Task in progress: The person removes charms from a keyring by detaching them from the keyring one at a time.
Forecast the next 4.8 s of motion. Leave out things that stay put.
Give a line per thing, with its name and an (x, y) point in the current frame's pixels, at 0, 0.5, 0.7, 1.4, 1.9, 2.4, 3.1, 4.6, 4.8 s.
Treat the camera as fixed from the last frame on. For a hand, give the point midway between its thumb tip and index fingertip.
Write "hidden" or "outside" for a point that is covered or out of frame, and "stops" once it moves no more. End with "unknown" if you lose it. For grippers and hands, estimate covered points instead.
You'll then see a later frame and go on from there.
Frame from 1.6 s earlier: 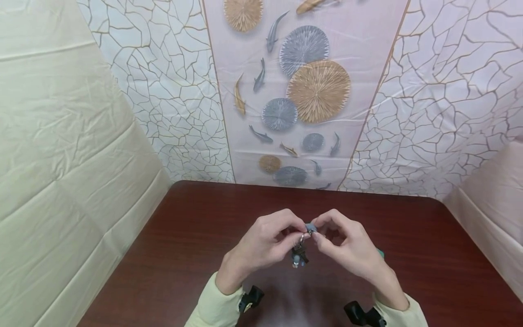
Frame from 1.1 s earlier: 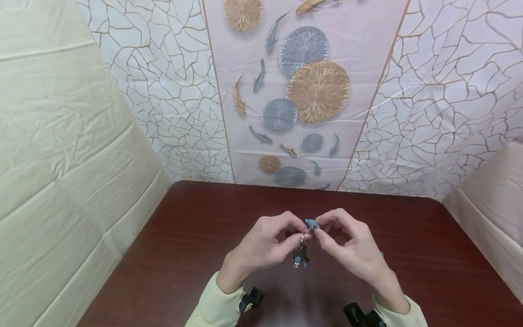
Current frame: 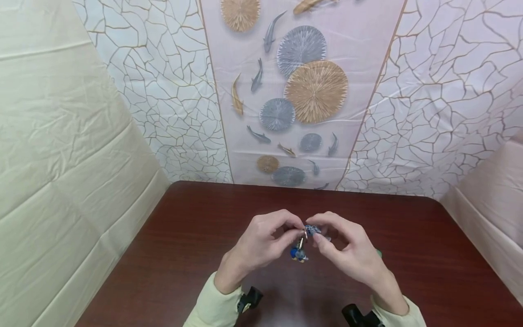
light blue patterned charm: (315, 231) (320, 234) (321, 233) (325, 240) (325, 242) (329, 244) stops
right hand: (316, 229) (314, 235) (315, 235) (313, 239) (310, 240) (313, 241) (315, 242) (311, 245) (311, 245)

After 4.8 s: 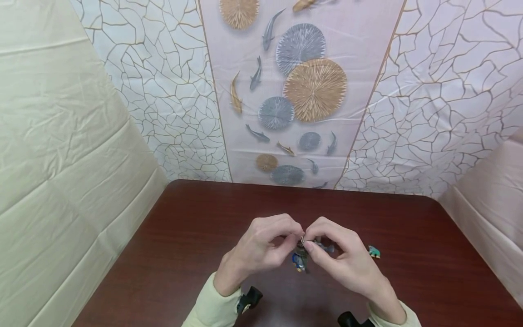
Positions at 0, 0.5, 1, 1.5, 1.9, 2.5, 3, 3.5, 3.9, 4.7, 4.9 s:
keyring with colorful charms: (301, 253) (302, 252) (305, 251) (304, 242) (311, 241) (313, 237) stops
light blue patterned charm: (328, 247) (327, 245) (330, 242) (330, 237) (334, 235) (334, 232) stops
left hand: (306, 235) (308, 234) (310, 234) (309, 225) (313, 231) (318, 231) stops
right hand: (310, 244) (310, 241) (314, 240) (316, 232) (320, 229) stops

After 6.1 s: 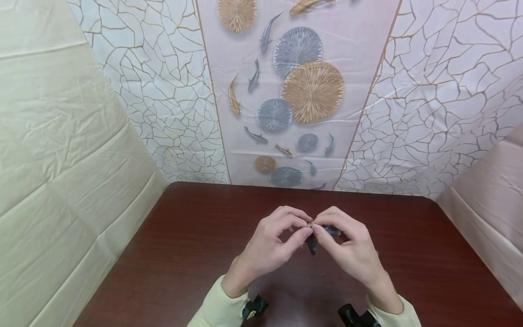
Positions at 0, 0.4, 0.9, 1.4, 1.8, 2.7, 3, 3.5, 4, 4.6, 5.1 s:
keyring with colorful charms: (311, 238) (309, 234) (312, 230) (309, 231) (309, 230) (309, 225) (308, 224) (307, 224) (305, 224) (308, 228) (309, 228)
light blue patterned charm: (333, 232) (333, 231) (335, 229) (330, 231) (331, 231) (333, 228) (335, 228) (353, 228) (349, 240) (347, 249) (349, 252)
left hand: (315, 231) (316, 232) (318, 234) (313, 231) (314, 231) (315, 225) (309, 222) stops
right hand: (316, 226) (317, 225) (318, 224) (315, 227) (315, 225) (319, 225) (323, 226) (340, 227) (343, 232) (343, 240) (345, 244)

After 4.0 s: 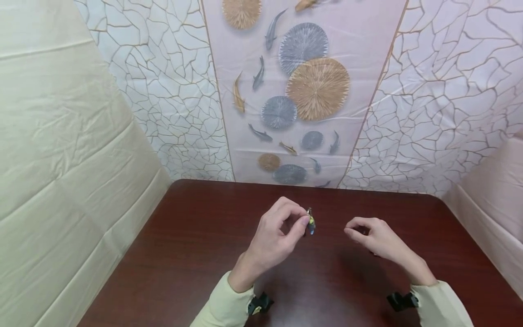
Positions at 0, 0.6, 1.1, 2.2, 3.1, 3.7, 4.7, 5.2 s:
light blue patterned charm: (356, 238) (352, 247) (354, 250) (357, 249) (357, 249) (357, 249) hidden hidden
right hand: (348, 231) (348, 239) (350, 242) (347, 231) (339, 223) (327, 220) (318, 228) (322, 218)

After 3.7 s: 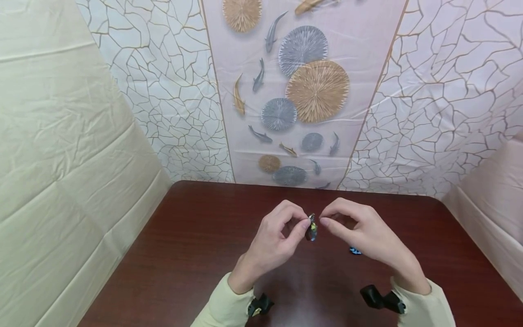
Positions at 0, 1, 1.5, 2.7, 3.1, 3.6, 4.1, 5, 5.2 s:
right hand: (326, 221) (318, 229) (321, 220) (324, 229) (323, 229) (322, 229) (323, 227) (319, 228) (320, 230)

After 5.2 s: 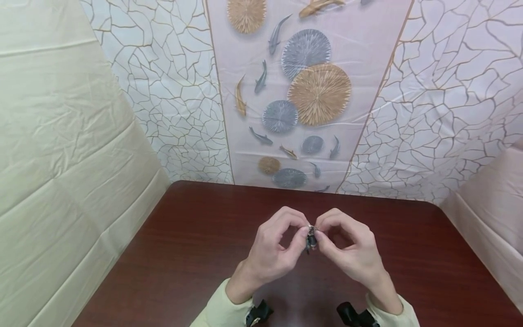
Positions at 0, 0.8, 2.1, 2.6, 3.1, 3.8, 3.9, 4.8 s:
right hand: (321, 233) (320, 236) (316, 235) (315, 236) (315, 238) (312, 242) stops

